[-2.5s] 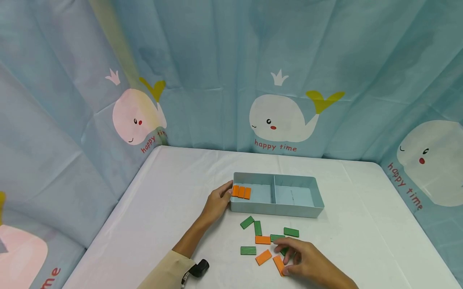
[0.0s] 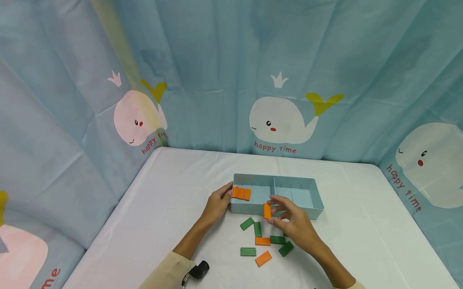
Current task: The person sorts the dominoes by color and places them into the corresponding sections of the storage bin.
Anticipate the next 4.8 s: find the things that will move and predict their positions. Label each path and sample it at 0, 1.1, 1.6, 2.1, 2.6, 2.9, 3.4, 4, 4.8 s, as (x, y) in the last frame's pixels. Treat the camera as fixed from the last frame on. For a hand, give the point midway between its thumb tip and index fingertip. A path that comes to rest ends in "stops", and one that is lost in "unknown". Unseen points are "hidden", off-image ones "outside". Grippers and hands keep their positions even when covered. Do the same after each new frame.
orange domino: (267, 211) (256, 193) (252, 192) (247, 192) (242, 193) (239, 194) (238, 198) stops
right hand: (264, 211) (254, 193) (249, 189) (243, 189) (237, 190) (235, 191) (233, 193) (233, 194) (240, 191)

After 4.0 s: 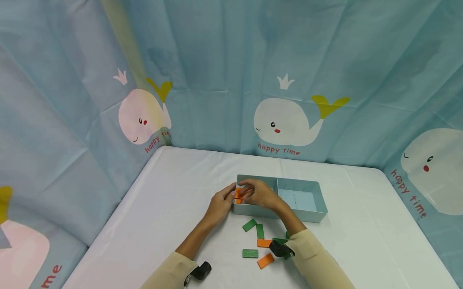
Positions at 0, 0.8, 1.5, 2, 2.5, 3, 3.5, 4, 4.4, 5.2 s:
right hand: (236, 195) (244, 192) (251, 207) (257, 220) (260, 229) (259, 233) (259, 241) (260, 248) (258, 253) (257, 246)

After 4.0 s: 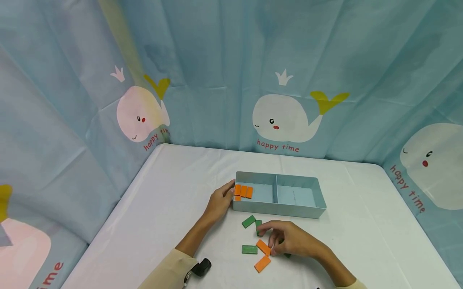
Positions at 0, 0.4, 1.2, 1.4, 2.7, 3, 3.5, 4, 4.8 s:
orange domino: (264, 248) (263, 248) (263, 242) (263, 238) (267, 206) (265, 200) (261, 193) (256, 190) (250, 192)
right hand: (259, 244) (257, 250) (256, 243) (257, 237) (262, 204) (261, 198) (257, 191) (252, 188) (246, 190)

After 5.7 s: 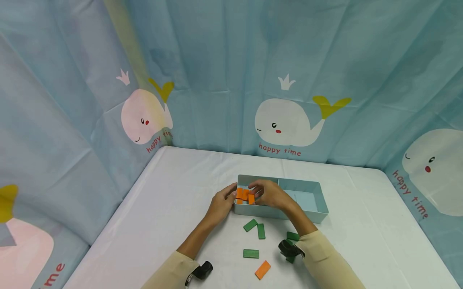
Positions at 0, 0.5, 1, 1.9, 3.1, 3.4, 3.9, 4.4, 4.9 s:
right hand: (247, 197) (247, 196) (249, 195) (259, 202) (259, 236) (259, 242) (257, 246) (254, 251) (255, 257)

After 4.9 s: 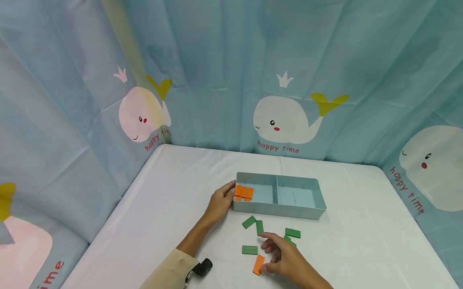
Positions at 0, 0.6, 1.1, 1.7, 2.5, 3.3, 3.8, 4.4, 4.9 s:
orange domino: (258, 265) (259, 265) (260, 262) (261, 252) (268, 225) (266, 202) (263, 195) (259, 190) (256, 189)
right hand: (254, 254) (250, 261) (251, 260) (255, 250) (265, 223) (264, 200) (261, 192) (256, 187) (253, 187)

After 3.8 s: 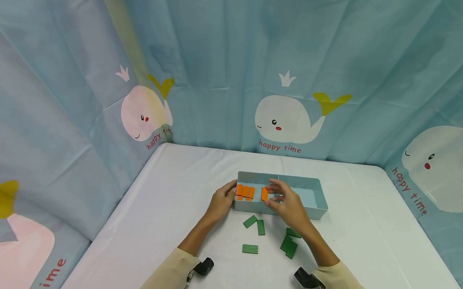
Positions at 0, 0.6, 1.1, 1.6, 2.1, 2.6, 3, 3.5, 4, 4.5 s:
orange domino: (264, 194) (260, 190) (258, 189) (253, 191) (254, 196) (257, 199) stops
right hand: (263, 192) (258, 187) (254, 186) (250, 189) (251, 193) (251, 192) (256, 190) (263, 192) (264, 198) (265, 209)

